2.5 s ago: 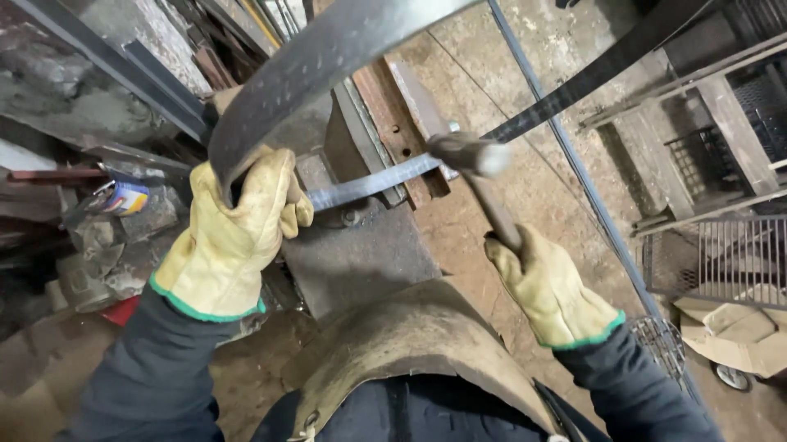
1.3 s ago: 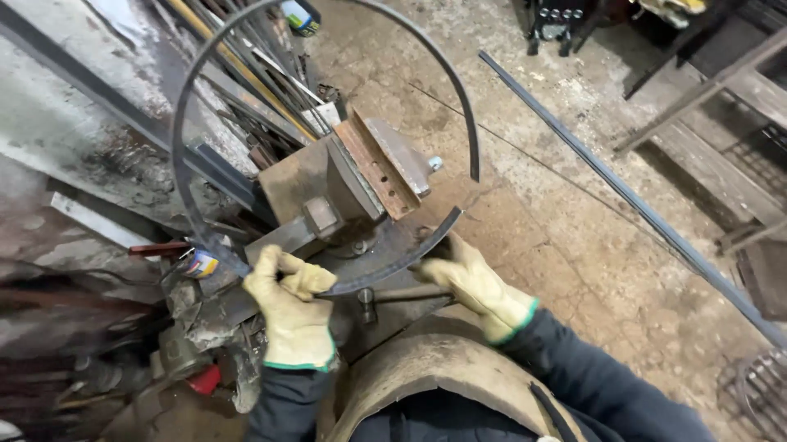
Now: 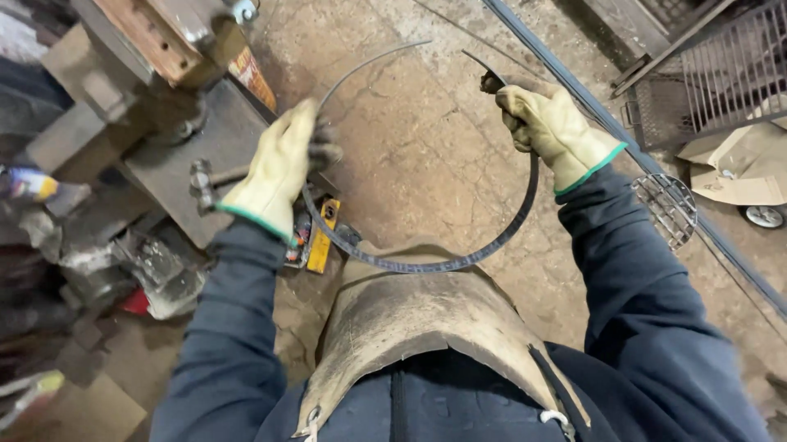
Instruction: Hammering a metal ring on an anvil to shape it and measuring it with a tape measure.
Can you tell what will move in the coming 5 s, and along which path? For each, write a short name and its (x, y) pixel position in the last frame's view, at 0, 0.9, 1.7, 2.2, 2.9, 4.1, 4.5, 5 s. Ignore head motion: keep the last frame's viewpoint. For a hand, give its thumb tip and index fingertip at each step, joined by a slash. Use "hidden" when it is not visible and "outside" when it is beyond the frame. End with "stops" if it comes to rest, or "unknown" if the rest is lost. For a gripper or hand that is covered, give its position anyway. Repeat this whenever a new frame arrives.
open metal ring: (412, 268) (476, 297) (471, 288) (479, 289) (477, 272) (475, 279) (470, 284) (468, 284)
left hand: (307, 103)/(323, 110) (427, 138)/(396, 155) (355, 139)/(365, 138) (368, 177)/(390, 205) (364, 170)/(386, 188) (373, 172)/(387, 192) (355, 178)/(381, 196) (355, 181)/(377, 198)
right hand: (508, 90)/(507, 104) (529, 130)/(529, 152) (555, 127)/(536, 132) (574, 151)/(556, 154) (610, 124)/(555, 137) (604, 162)/(549, 147) (603, 163)/(548, 152) (594, 158)/(547, 153)

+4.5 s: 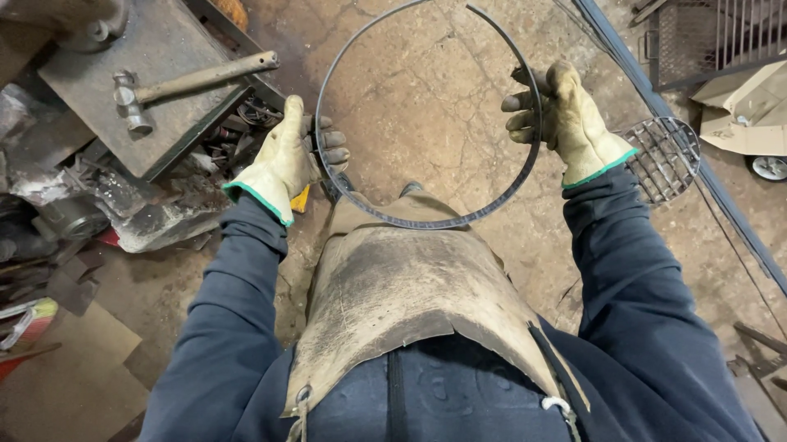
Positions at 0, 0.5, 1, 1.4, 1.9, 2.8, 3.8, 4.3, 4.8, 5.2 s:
open metal ring: (421, 225) (418, 225) (424, 225) (425, 223) (425, 218) (408, 212) outside outside outside outside
ball-peen hammer with wooden handle: (180, 83) (180, 83) (180, 83) (180, 83) (180, 83) (180, 83) (146, 88) (169, 64) outside outside
left hand: (291, 97)/(328, 123) (291, 102)/(324, 125) (298, 106)/(328, 127) (291, 102)/(332, 123) (296, 98)/(332, 119) (264, 86)/(289, 100) outside outside outside outside
right hand: (576, 84)/(523, 73) (567, 77)/(521, 74) (563, 89)/(526, 79) (560, 82)/(516, 82) (582, 62)/(518, 79) (522, 68)/(518, 70) (161, 113)/(145, 66) (157, 75)/(175, 66) outside outside

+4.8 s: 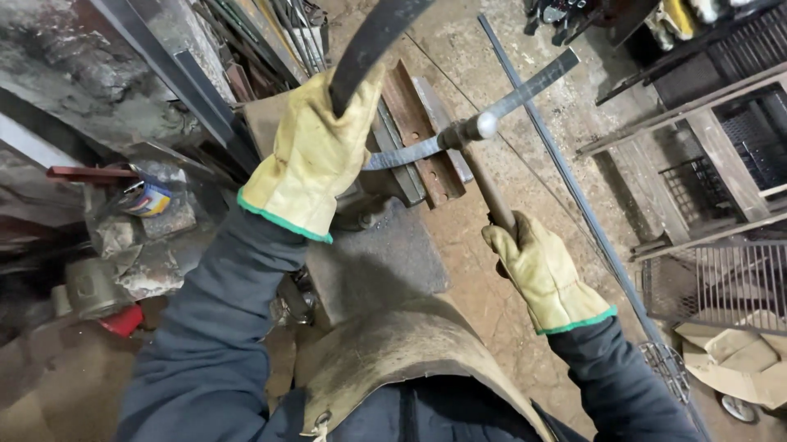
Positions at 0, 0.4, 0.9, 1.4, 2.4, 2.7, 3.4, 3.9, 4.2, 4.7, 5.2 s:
open metal ring: (369, 49) (380, 50) (389, 57) (381, 72) (400, 76) (410, 83) (422, 80) (416, 79) (410, 75) (401, 64) (395, 79)
ball-peen hammer with wooden handle: (482, 178) (486, 164) (490, 178) (471, 176) (496, 189) (521, 193) (493, 192) (501, 171) (495, 173) (484, 189) (475, 181)
left hand: (367, 85)/(377, 90) (373, 96)/(376, 107) (359, 91)/(377, 108) (366, 119)/(373, 145) (370, 121)/(372, 131) (380, 128)/(371, 139) (371, 133)/(365, 141) (368, 133)/(364, 141) (343, 128)/(349, 113) (361, 108)/(360, 108) (351, 130)/(362, 151)
right hand: (486, 230)/(499, 226) (486, 219)/(498, 218) (496, 217)/(487, 235) (481, 226)/(486, 222) (493, 227)/(503, 225) (515, 225)/(509, 213) (496, 229)/(503, 232) (497, 227)/(504, 217) (498, 231)/(505, 226) (491, 236)/(492, 234) (484, 236)/(490, 233)

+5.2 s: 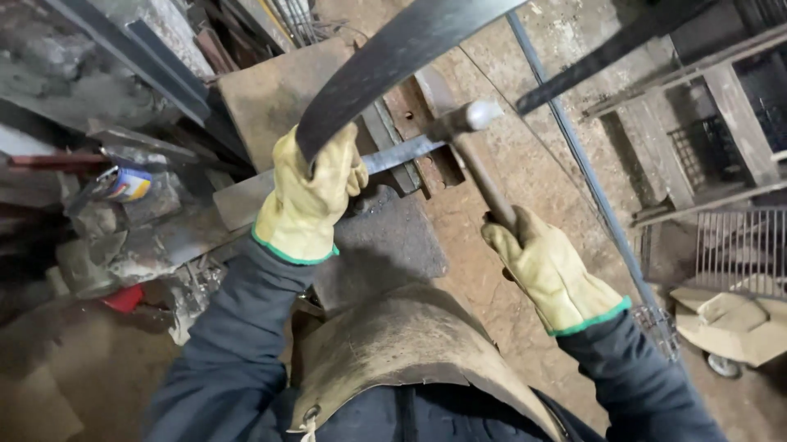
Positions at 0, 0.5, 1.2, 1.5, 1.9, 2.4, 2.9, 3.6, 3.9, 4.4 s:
open metal ring: (387, 59) (396, 86) (378, 81) (388, 80) (387, 69) (339, 61) (323, 20) (372, 145) (528, 333) outside
ball-peen hammer with wooden handle: (480, 169) (512, 175) (506, 186) (486, 189) (500, 169) (486, 185) (468, 230) (472, 314) (472, 314) hidden
left hand: (337, 125)/(352, 144) (348, 134)/(348, 148) (350, 134)/(349, 148) (356, 129)/(354, 146) (349, 131)/(353, 134) (321, 117)/(326, 143) (315, 116)/(316, 121) (396, 227)/(403, 234) (558, 215)/(542, 210) (709, 367)/(715, 338)
right hand: (489, 230)/(495, 224) (503, 228)/(507, 219) (501, 230)/(508, 229) (497, 236)/(512, 226) (506, 230)/(518, 223) (499, 230)/(509, 223) (488, 262)/(494, 257) (564, 270)/(565, 241) (720, 368)/(713, 335) outside/(749, 437)

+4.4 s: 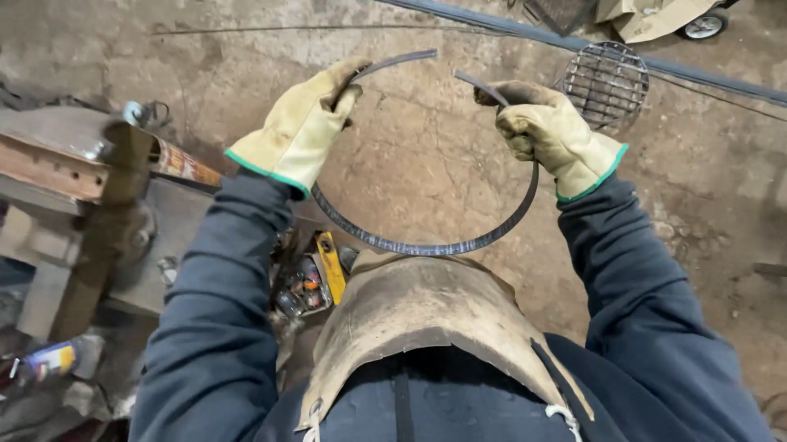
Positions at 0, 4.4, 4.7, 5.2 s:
open metal ring: (418, 249) (469, 306) (498, 314) (494, 306)
left hand: (358, 89)/(360, 61) (334, 179)/(353, 139) (315, 258)/(321, 239) (412, 241)/(395, 251)
right hand: (504, 120)/(482, 101) (540, 186)/(538, 180) (598, 196)/(596, 191) (613, 203)/(609, 183)

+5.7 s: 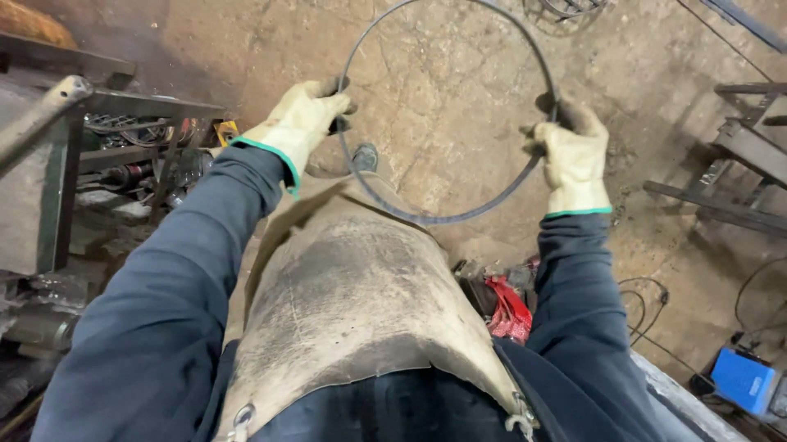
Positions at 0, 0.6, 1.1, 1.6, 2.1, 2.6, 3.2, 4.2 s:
open metal ring: (400, 214) (367, 208) (350, 221) (343, 215) (340, 210) (381, 216) (370, 215) (365, 239)
left hand: (346, 99)/(350, 90) (306, 87)/(308, 74) (287, 86)/(284, 76) (285, 74)/(280, 43) (259, 54)/(259, 56) (294, 66)/(287, 57) (185, 11)/(223, 57) outside/(279, 52)
right hand: (543, 130)/(553, 94) (503, 116)/(517, 87) (473, 130)/(495, 92) (454, 153)/(456, 133) (456, 139)/(460, 112) (489, 69)/(483, 58) (560, 110)/(522, 101) (510, 45)/(484, 93)

